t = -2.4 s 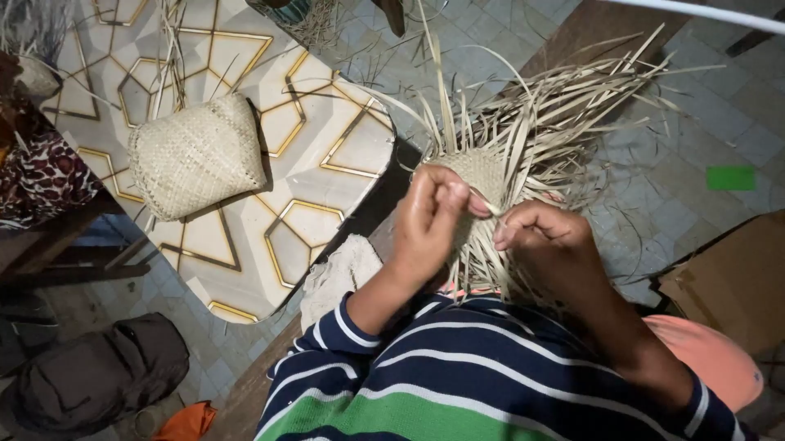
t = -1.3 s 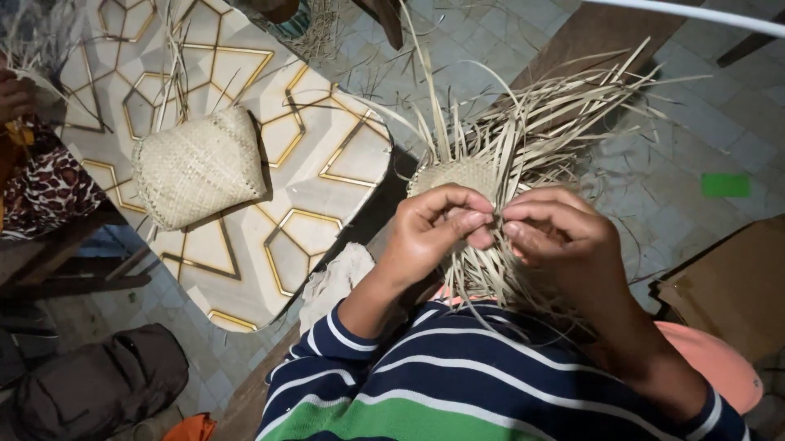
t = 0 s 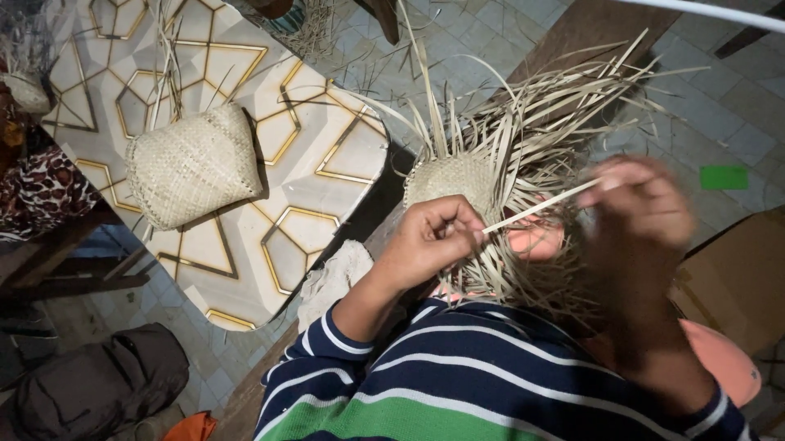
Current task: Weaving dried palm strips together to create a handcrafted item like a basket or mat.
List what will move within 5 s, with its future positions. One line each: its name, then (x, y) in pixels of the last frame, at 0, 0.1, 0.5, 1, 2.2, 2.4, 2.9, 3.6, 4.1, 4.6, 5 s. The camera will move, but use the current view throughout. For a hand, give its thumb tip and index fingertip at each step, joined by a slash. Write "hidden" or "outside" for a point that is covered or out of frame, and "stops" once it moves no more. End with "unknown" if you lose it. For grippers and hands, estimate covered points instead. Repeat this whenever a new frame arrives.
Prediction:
unfinished woven palm basket with loose strips: (456, 184) (456, 184) (456, 184) (456, 184) (456, 184) (456, 184) (456, 184) (464, 170) (462, 175) (458, 181) (465, 153)
single dried palm strip: (540, 206) (566, 194) (487, 205) (401, 246) (488, 208) (494, 207) (413, 165) (481, 208) (484, 221) (356, 223) (369, 205)
left hand: (481, 240)/(480, 237) (468, 229)/(475, 228) (452, 189)/(454, 181) (457, 194)/(453, 192) (470, 184)/(482, 185) (485, 193)/(492, 189) (308, 117)/(313, 102) (470, 216)/(468, 214) (477, 224)/(477, 218) (479, 229)/(480, 225) (475, 215)/(477, 204)
right hand: (604, 178)/(598, 187) (671, 171)/(656, 176) (526, 220)/(522, 204) (501, 221)/(498, 217) (502, 213)/(501, 209) (508, 208)/(504, 199) (495, 219)/(499, 215) (513, 232)/(515, 214) (503, 222)/(503, 232) (494, 239)/(502, 258) (484, 224)/(483, 224)

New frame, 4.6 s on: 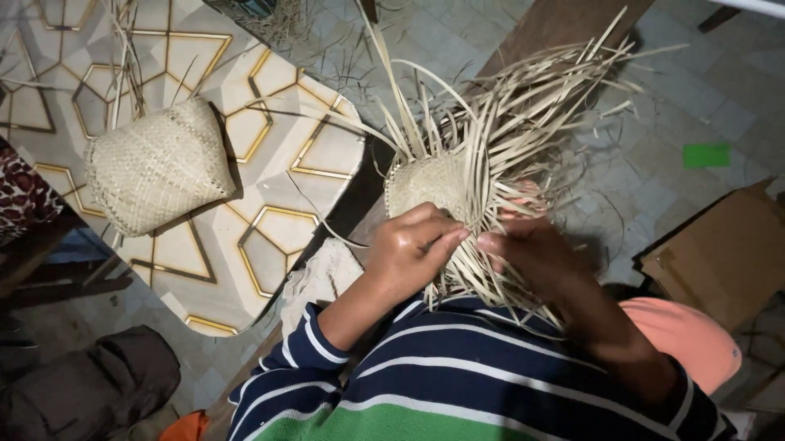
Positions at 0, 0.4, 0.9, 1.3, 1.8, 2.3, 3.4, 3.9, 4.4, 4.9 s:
unfinished woven palm basket with loose strips: (437, 186) (443, 157) (433, 172) (435, 171) (435, 179) (423, 183) (426, 189) stops
single dried palm strip: (334, 233) (344, 215) (334, 232) (334, 227) (332, 228) (332, 230) (327, 238) stops
left hand: (462, 231)/(464, 227) (457, 219)/(458, 208) (453, 223)/(454, 218) (460, 226)/(463, 219) (465, 233)/(470, 227) (452, 229)/(455, 231) (465, 234)/(458, 237) stops
right hand: (479, 237)/(488, 255) (467, 222)/(467, 222) (488, 204)/(482, 220) (491, 231)/(491, 201) (490, 235)/(485, 230) (464, 228)/(474, 226) (492, 243)/(471, 213) (685, 39)/(681, 22) (471, 234)/(471, 217) (485, 237)/(491, 228)

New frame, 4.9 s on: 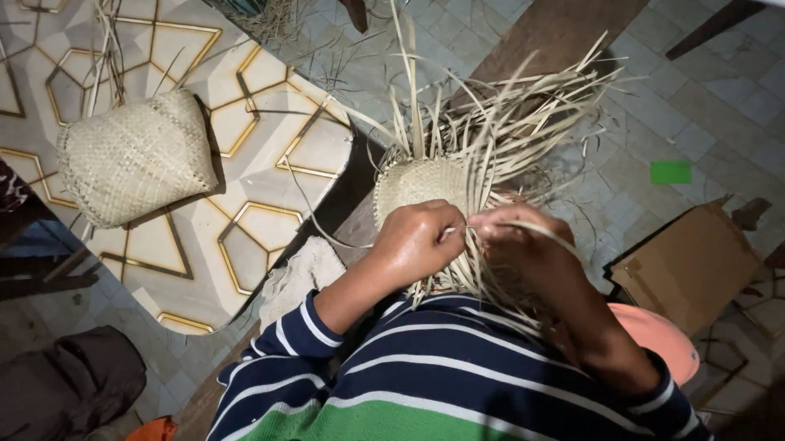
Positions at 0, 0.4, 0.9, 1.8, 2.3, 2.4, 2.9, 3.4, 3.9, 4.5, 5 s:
unfinished woven palm basket with loose strips: (432, 184) (438, 185) (443, 176) (440, 172) (428, 172) (429, 172) (432, 175) (429, 177) (424, 175) (447, 158) (447, 160)
single dried palm strip: (321, 230) (316, 221) (335, 215) hidden hidden hidden hidden hidden hidden hidden hidden
left hand: (462, 236)/(454, 235) (464, 240)/(463, 238) (452, 220)/(463, 214) (461, 221)/(459, 220) (451, 222)/(448, 217) (446, 223)/(445, 216) (447, 219)/(447, 214) (447, 228)/(447, 222) (447, 216)/(447, 211) (459, 202)/(460, 199) (464, 204)/(463, 202)
right hand: (482, 234)/(488, 226) (489, 278)/(478, 262) (473, 250)/(493, 266) (481, 231)/(475, 215) (481, 200)/(488, 195) (489, 217)/(497, 209) (461, 264)/(460, 260) (451, 267)/(458, 230) (466, 303)/(432, 284) (492, 225)/(489, 210) (467, 236)/(464, 227)

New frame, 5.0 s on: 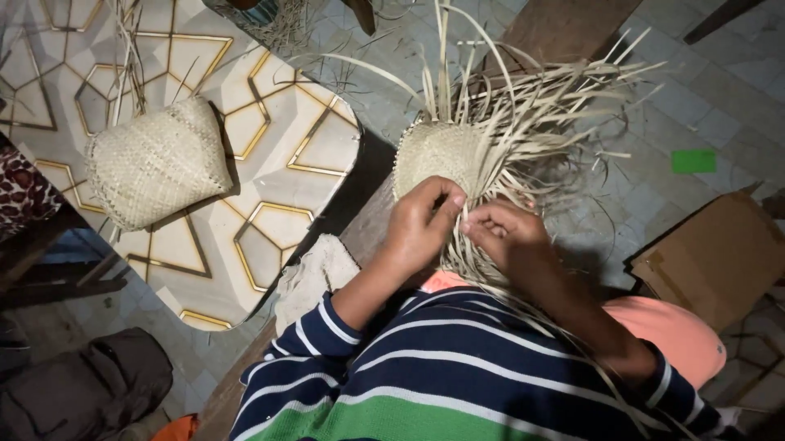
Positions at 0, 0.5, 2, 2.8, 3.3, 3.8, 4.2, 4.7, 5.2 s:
unfinished woven palm basket with loose strips: (444, 157) (447, 164) (443, 169) (449, 171) (449, 172) (442, 170) (436, 179) stops
left hand: (462, 200)/(461, 198) (470, 217)/(468, 205) (466, 209)/(468, 205) (476, 213)/(479, 207) (478, 216)/(470, 211) (469, 215)/(461, 216) (475, 237)/(463, 223) stops
right hand: (467, 232)/(464, 223) (539, 180)/(519, 175) (505, 195)/(512, 203) (482, 238)/(479, 252) (503, 209)/(496, 198) (477, 212)/(482, 195) (471, 176)/(477, 168) (467, 154)/(487, 150) (474, 213)/(476, 202)

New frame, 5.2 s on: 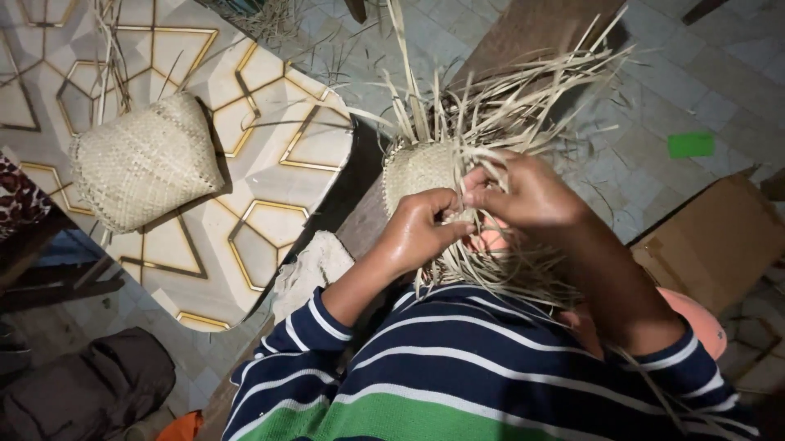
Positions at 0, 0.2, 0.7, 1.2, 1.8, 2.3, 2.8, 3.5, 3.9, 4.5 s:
unfinished woven palm basket with loose strips: (432, 172) (429, 173) (425, 168) (421, 172) (420, 175) (423, 173) (425, 173) (416, 180) (428, 175) (429, 175)
left hand: (470, 233)/(457, 222) (469, 234)/(453, 222) (457, 205)/(452, 204) (449, 202)/(452, 210) (454, 217)/(454, 212) (454, 218)/(457, 209) (454, 216)/(456, 208) (453, 221)/(447, 227) (459, 214)/(455, 218) (459, 214)/(459, 215)
right hand: (470, 206)/(473, 194) (462, 191)/(466, 186) (473, 191)/(472, 181) (463, 201)/(462, 189) (466, 214)/(467, 190) (469, 227)/(474, 236) (472, 232)/(477, 227) (447, 164)/(448, 163) (478, 240)/(476, 239) (475, 244)/(475, 241)

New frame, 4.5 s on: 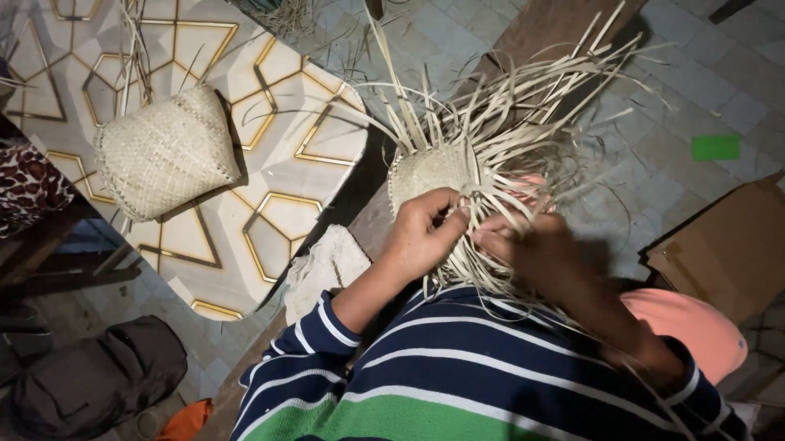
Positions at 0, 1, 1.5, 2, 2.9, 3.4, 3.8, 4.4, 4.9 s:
unfinished woven palm basket with loose strips: (437, 174) (414, 180) (401, 182) (402, 169) (429, 179) (424, 178) (417, 181) (420, 173) (424, 170)
left hand: (466, 215)/(467, 216) (448, 216)/(448, 223) (458, 229)/(444, 217) (435, 203)/(441, 208) (468, 219)/(456, 216) (460, 217)/(455, 216) (459, 226)/(452, 221) (453, 211)/(447, 209) (454, 205)/(447, 208)
right hand: (481, 245)/(482, 242) (462, 190)/(467, 176) (444, 205)/(451, 198) (476, 223)/(476, 217) (501, 194)/(498, 190) (468, 203)/(472, 191) (453, 185)/(460, 175) (474, 258)/(473, 242) (485, 247)/(483, 227)

